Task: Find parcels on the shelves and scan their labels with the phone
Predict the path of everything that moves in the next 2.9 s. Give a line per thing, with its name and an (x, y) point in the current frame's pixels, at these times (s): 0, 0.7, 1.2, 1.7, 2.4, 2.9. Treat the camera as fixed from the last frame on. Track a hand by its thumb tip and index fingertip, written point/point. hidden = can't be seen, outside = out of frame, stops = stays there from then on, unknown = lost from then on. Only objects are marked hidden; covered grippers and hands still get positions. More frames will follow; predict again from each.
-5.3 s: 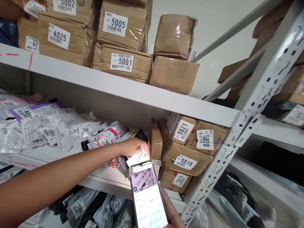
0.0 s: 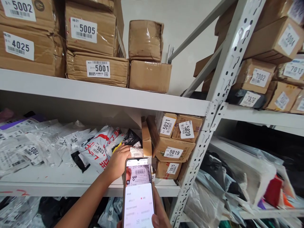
smartphone: (139, 194) outside outside outside outside outside
right hand: (156, 217)/(142, 179) outside/(152, 203) outside/(154, 210) outside/(150, 214) outside/(151, 213) outside/(149, 213)

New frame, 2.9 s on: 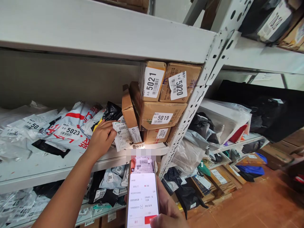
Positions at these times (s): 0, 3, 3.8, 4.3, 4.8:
smartphone: (143, 193) hidden hidden outside outside
black and yellow plastic parcel with white label: (114, 122) (120, 126) (118, 127) (112, 127) (112, 127)
left hand: (115, 129)/(117, 136) (130, 129)/(127, 117) (127, 127)/(128, 108) unknown

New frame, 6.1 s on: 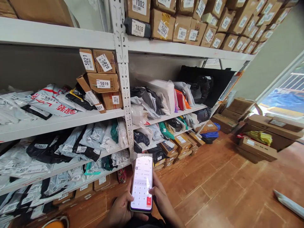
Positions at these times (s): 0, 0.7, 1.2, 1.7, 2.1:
smartphone: (143, 183) (144, 187) (147, 183) (151, 171) (143, 159)
left hand: (134, 196)/(135, 172) (134, 205)/(139, 174) (138, 190)/(146, 173) (117, 143)/(118, 138) (117, 130)/(118, 127)
right hand: (151, 192)/(146, 169) (144, 185)/(143, 175) (152, 180)/(148, 171) (156, 166)/(152, 168) (145, 161)/(148, 152)

